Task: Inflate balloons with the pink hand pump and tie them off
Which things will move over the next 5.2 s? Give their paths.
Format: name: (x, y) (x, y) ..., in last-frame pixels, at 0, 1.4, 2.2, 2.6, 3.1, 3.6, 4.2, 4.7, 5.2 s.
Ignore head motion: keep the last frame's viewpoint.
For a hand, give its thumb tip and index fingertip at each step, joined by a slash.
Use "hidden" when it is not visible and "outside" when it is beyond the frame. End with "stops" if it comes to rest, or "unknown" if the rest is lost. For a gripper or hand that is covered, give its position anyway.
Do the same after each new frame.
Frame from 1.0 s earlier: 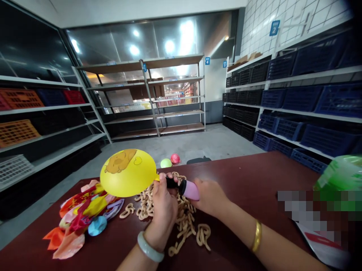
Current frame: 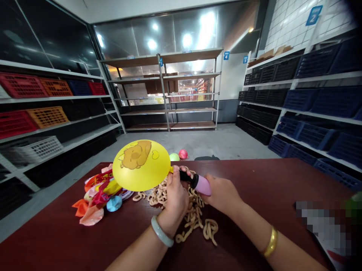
yellow balloon with cartoon print: (141, 165) (130, 152) (138, 162) (110, 152) (138, 160) (126, 154) (147, 160) (156, 163) (150, 168)
pink hand pump: (203, 185) (206, 180) (205, 183) (206, 178) (208, 181) (206, 179) (208, 180) (207, 176) (211, 177)
left hand: (180, 167)/(180, 171) (168, 161)/(167, 165) (181, 166)/(184, 170) (151, 157)/(152, 160) (175, 163)/(175, 167) (167, 159)/(165, 162) (179, 163)/(180, 167) (168, 159)/(169, 162) (168, 160)/(172, 164)
right hand: (202, 191)/(206, 185) (206, 187)/(209, 179) (202, 191)/(207, 182) (206, 186)/(210, 177) (208, 188)/(212, 179) (206, 187)/(210, 177) (205, 188)/(211, 176) (205, 183)/(210, 169) (210, 183)/(214, 171)

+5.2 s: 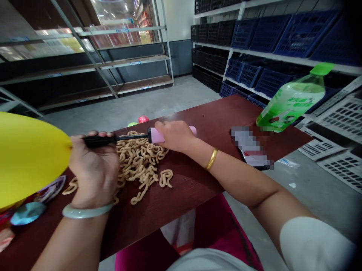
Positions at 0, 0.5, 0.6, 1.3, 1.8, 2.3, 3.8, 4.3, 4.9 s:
yellow balloon with cartoon print: (27, 158) (15, 148) outside (7, 139) outside outside outside outside outside
pink hand pump: (155, 135) (147, 140) (150, 138) (147, 142) (149, 136) (146, 142) (136, 143) (145, 137) (138, 142)
left hand: (77, 133)/(85, 137) (93, 130)/(95, 136) (73, 129)/(75, 135) (107, 134)/(110, 138) (28, 134)/(32, 138) (97, 134)/(104, 137) (91, 132)/(97, 137) (39, 133)/(48, 140) (98, 132)/(106, 137)
right hand: (157, 142)/(159, 128) (148, 149)/(153, 134) (151, 146)/(156, 132) (150, 150)/(153, 136) (152, 145)/(157, 131) (153, 148)/(157, 137) (145, 151)/(151, 139) (155, 145)/(159, 133) (146, 150)/(152, 139)

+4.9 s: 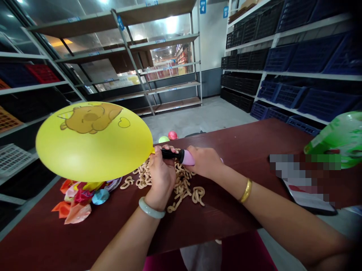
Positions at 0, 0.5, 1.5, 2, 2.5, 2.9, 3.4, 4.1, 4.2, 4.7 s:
yellow balloon with cartoon print: (94, 142) (70, 161) (98, 148) (110, 135) (132, 134) (138, 129) (104, 136) (105, 126) (119, 132) (119, 120)
pink hand pump: (188, 157) (191, 156) (189, 159) (210, 146) (219, 158) stops
short tan cord piece: hidden hidden hidden hidden hidden hidden hidden (175, 145) (173, 136) (152, 154)
left hand: (161, 145)/(164, 149) (121, 145)/(127, 148) (159, 147)/(163, 148) (152, 145)/(153, 143) (166, 148)/(168, 143) (167, 148)/(168, 145) (140, 142)/(139, 140) (139, 144)/(140, 145) (139, 144)/(139, 145) (150, 144)/(156, 147)
right hand: (185, 164)/(190, 154) (190, 161)/(195, 152) (184, 166)/(179, 149) (207, 151)/(205, 141) (184, 152)/(181, 147) (168, 151)/(172, 150) (143, 146)/(145, 145) (175, 144)/(175, 146) (172, 134)/(171, 136) (158, 146)/(153, 149)

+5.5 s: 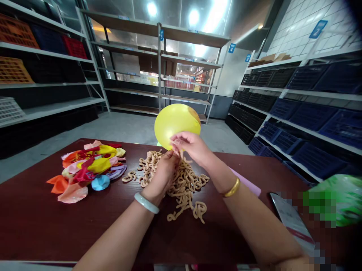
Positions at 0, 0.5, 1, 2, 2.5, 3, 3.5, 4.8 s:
yellow balloon with cartoon print: (178, 126) (164, 125) (173, 114) (186, 124) (180, 126) (183, 127) (181, 125) (178, 123)
short tan cord piece: (180, 153) (176, 154) (171, 149) (183, 159) stops
left hand: (181, 153)/(178, 157) (177, 149)/(172, 152) (172, 147)/(168, 150) (184, 155)/(187, 157) (187, 156)/(189, 162) (184, 156)/(186, 161) (187, 156)/(189, 161) (184, 155)/(188, 156)
right hand: (174, 141)/(171, 142) (177, 154)/(176, 158) (170, 147)/(170, 151) (187, 157)/(186, 156) (191, 156)/(190, 158) (189, 156)/(187, 157) stops

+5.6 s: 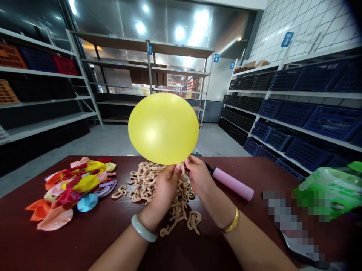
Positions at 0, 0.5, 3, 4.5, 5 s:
yellow balloon with cartoon print: (163, 129) (166, 134) (145, 155) stops
pink hand pump: (227, 179) (227, 179) (227, 179) hidden (193, 172)
pale yellow balloon: (110, 167) (110, 167) (118, 149) (168, 162) (150, 159)
left hand: (181, 166)/(183, 173) (185, 166)/(185, 175) (143, 160)/(141, 154) (167, 160)/(170, 158) (149, 156)/(151, 155)
right hand: (183, 158)/(184, 162) (188, 154)/(187, 159) (134, 139)/(134, 142) unknown

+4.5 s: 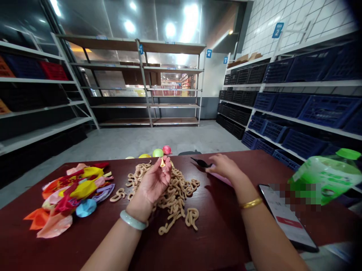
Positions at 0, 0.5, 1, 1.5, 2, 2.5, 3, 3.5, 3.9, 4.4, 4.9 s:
pink hand pump: hidden (188, 171) (185, 173) (187, 172) (186, 173) (186, 173) (181, 176) (184, 175) (189, 173) (192, 173) (189, 175)
pale yellow balloon: (163, 162) (145, 160) (146, 161) (152, 161) (150, 157) (152, 158) (143, 159) (124, 152) (129, 145) (134, 151) (150, 153)
left hand: (162, 160)/(165, 158) (144, 158)/(146, 157) (151, 157)/(153, 157) (162, 159)/(165, 158) (155, 157)/(162, 154) (163, 159)/(166, 157) (155, 157)/(156, 158) (144, 156)/(145, 155) (145, 154)/(149, 155) (144, 154)/(151, 155) (165, 161)/(169, 162)

